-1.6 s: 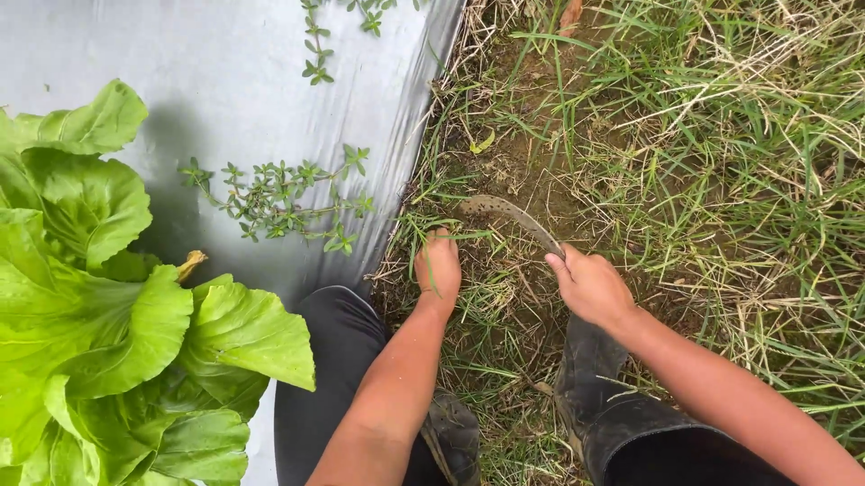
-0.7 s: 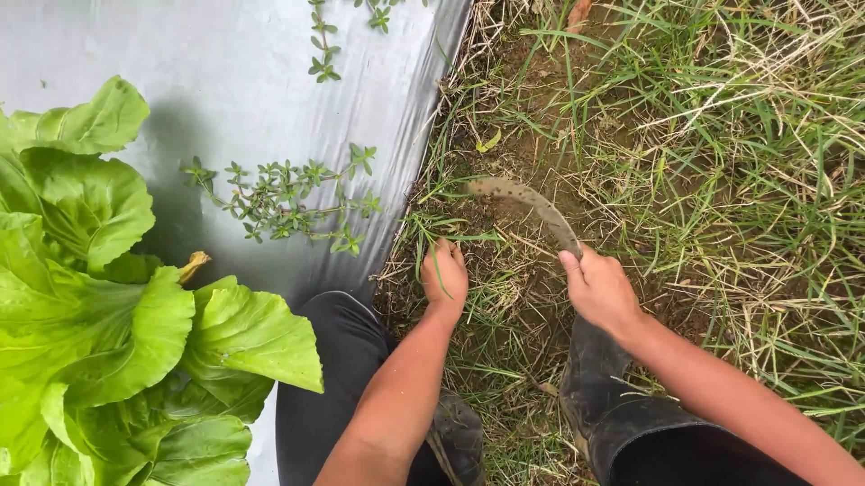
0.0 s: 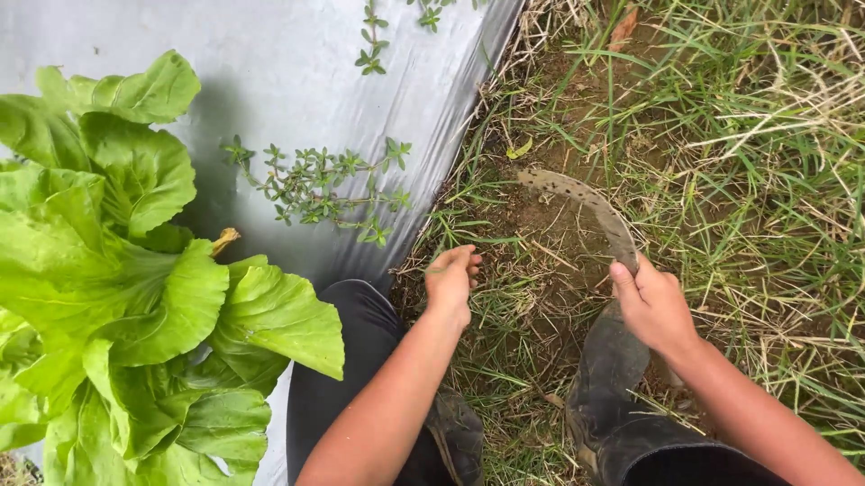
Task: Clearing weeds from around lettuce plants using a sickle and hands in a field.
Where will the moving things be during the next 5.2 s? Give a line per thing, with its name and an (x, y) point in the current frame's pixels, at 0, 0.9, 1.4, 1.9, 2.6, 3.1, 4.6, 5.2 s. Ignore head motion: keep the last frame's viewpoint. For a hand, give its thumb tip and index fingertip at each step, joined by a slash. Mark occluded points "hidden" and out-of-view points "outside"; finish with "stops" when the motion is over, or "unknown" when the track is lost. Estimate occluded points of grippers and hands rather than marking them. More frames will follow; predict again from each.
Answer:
curved sickle with wooden handle: (623, 250) (581, 217) (560, 229) (534, 202) (518, 132) (589, 174) hidden hidden
bunch of cut grass and weeds: (497, 317) (497, 317) (497, 317) (497, 317) (497, 317) (482, 303) (417, 295) (417, 295)
left hand: (465, 254)/(474, 250) (437, 224)/(452, 225) (436, 229)/(453, 234) (450, 248)/(451, 248) (446, 224)/(460, 218) (508, 292)/(520, 302) (522, 274)/(542, 271) (514, 282)/(536, 279)
right hand: (615, 265)/(615, 288) (581, 240)/(585, 252) (570, 236)/(578, 244) (560, 180)/(547, 199) (531, 120)/(532, 141) (621, 174)/(602, 166) (288, 198)/(264, 169) (298, 180)/(300, 179)

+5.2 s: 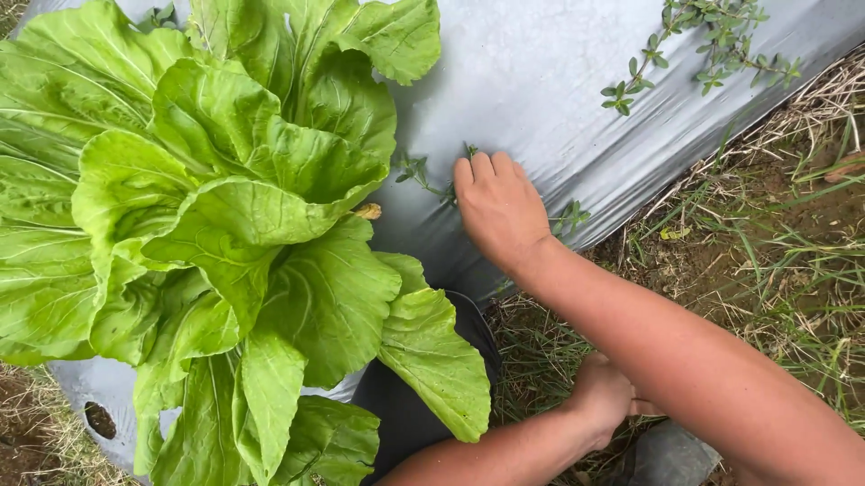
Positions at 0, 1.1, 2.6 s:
curved sickle with wooden handle: hidden (625, 366) (653, 362)
sprawling small-leaved weed: (484, 192) (489, 190) (674, 233)
small-leaved weed with reddish root: (712, 38) (712, 38) (668, 64)
left hand: (625, 378)/(650, 385) (609, 360)/(647, 355) (618, 344)/(632, 343)
right hand: (467, 186)/(472, 188) (462, 207)/(473, 195) (667, 5)/(711, 30)

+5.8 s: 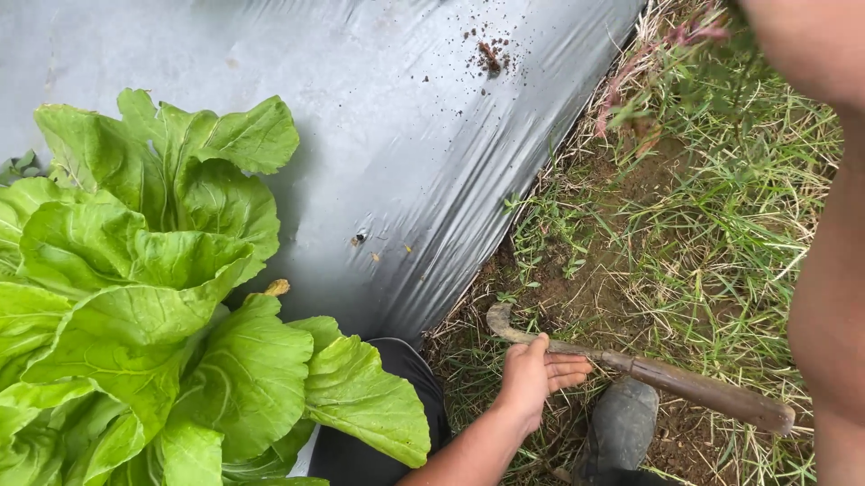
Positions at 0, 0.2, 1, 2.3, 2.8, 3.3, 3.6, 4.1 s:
curved sickle with wooden handle: (584, 352) (586, 355) (574, 355) (593, 370) (663, 287) (673, 436) (726, 367) outside
bunch of cut grass and weeds: (473, 378) (473, 378) (473, 378) (473, 378) (473, 378) (473, 378) (473, 378) (480, 400)
left hand: (541, 338)/(549, 336) (542, 342)/(553, 338) (542, 344)/(555, 342) (575, 353)/(595, 381) (560, 320)/(577, 317) (524, 289)/(533, 279) (570, 291)/(574, 272) (547, 485)/(547, 459)

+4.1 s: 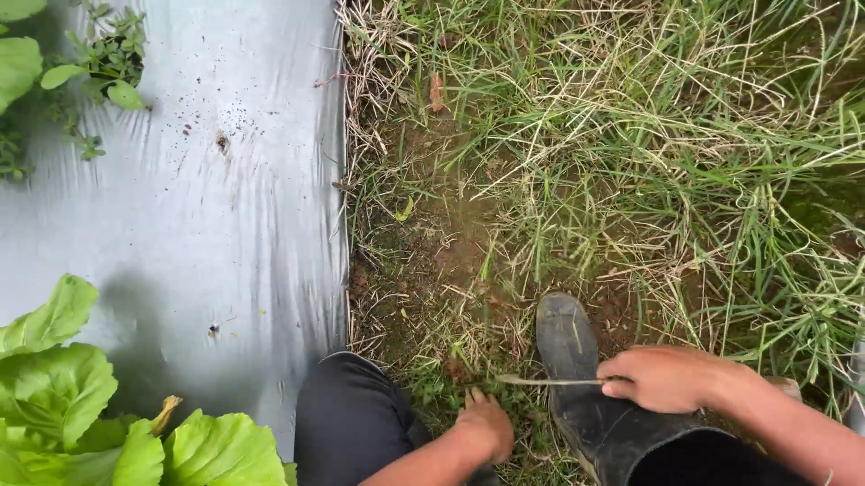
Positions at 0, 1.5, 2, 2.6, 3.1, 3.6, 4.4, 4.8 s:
curved sickle with wooden handle: (588, 382) (668, 334) (634, 327) (642, 321) (644, 280) (640, 271) hidden hidden
bunch of cut grass and weeds: (466, 385) (504, 416) (504, 416) (504, 416) hidden hidden outside hidden
left hand: (492, 438)/(495, 413) (534, 288)/(541, 281) (517, 284)/(515, 287) (504, 291)/(505, 296) (519, 362)/(518, 341) (470, 371)/(485, 352) unknown
right hand: (603, 389)/(615, 400) (663, 365)/(650, 383) (633, 350)/(625, 349) (641, 350)/(634, 352) (656, 300)/(656, 293) (656, 289)/(657, 287) unknown

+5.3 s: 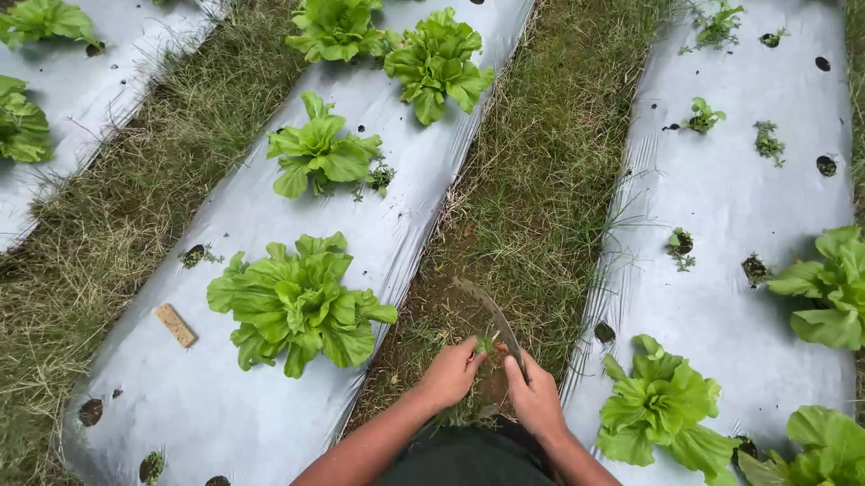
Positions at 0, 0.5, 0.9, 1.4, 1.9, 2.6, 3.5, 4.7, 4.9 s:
curved sickle with wooden handle: (512, 346) (530, 385) (533, 420) (527, 405) (524, 395) (575, 400) (584, 441) (595, 407) (644, 412)
bunch of cut grass and weeds: (466, 371) (504, 412) (499, 439) (500, 440) (503, 439) (444, 382) (492, 384) (495, 400) (430, 365)
left hand: (483, 358)/(481, 363) (509, 360)/(510, 355) (506, 382)/(505, 378) (511, 385)/(522, 383) (506, 384)/(516, 378) (443, 333)/(424, 335) (500, 339)/(494, 339) (496, 364)/(506, 362) (441, 335)/(430, 326)
right hand: (509, 361)/(497, 353) (548, 411)/(528, 373) (551, 443)/(521, 386) (541, 428)/(523, 380) (531, 410)/(523, 375) (569, 413)/(565, 363) (585, 445)/(613, 469) (611, 415)/(621, 429) (646, 425)/(646, 433)

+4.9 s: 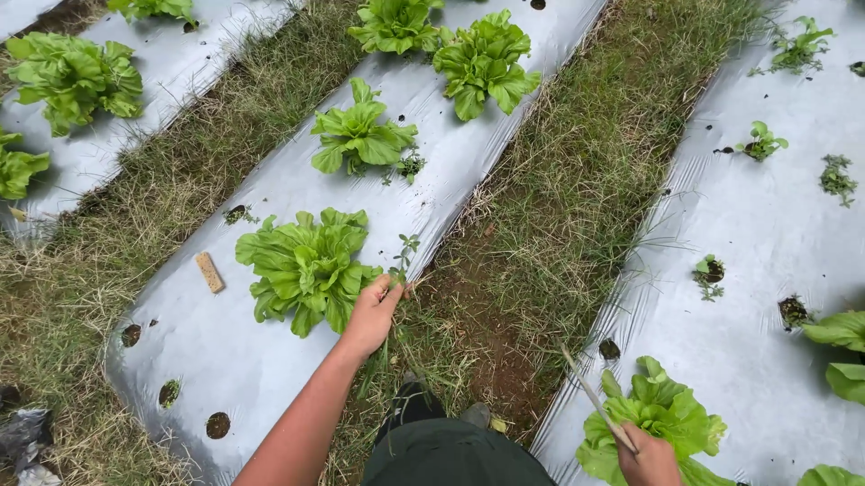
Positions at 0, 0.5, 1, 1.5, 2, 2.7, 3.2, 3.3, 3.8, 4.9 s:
curved sickle with wooden handle: (611, 425) (530, 464) outside (506, 471) (481, 449) (496, 387) (489, 343) (496, 330) (461, 329) (438, 353)
bunch of cut grass and weeds: (389, 317) (490, 356) (548, 379) (528, 371) (508, 352) (432, 282) (425, 299) (435, 309) (432, 344) (401, 391)
left hand: (403, 291)/(398, 285) (506, 336)/(501, 340) (549, 385)/(559, 393) (544, 381)/(542, 392) (524, 362)/(525, 371) (443, 269)/(437, 286) (434, 282)/(415, 298) (445, 293)/(432, 307) (432, 297)/(442, 306) (396, 399)/(391, 389)
right hand: (609, 438)/(608, 447) (545, 461)/outside (546, 470)/outside (513, 462)/outside (484, 436)/(478, 477) (495, 404)/(490, 416) (482, 349)/(476, 351) (481, 333)/(473, 322) (443, 335)/(450, 314) (416, 375)/(417, 361)

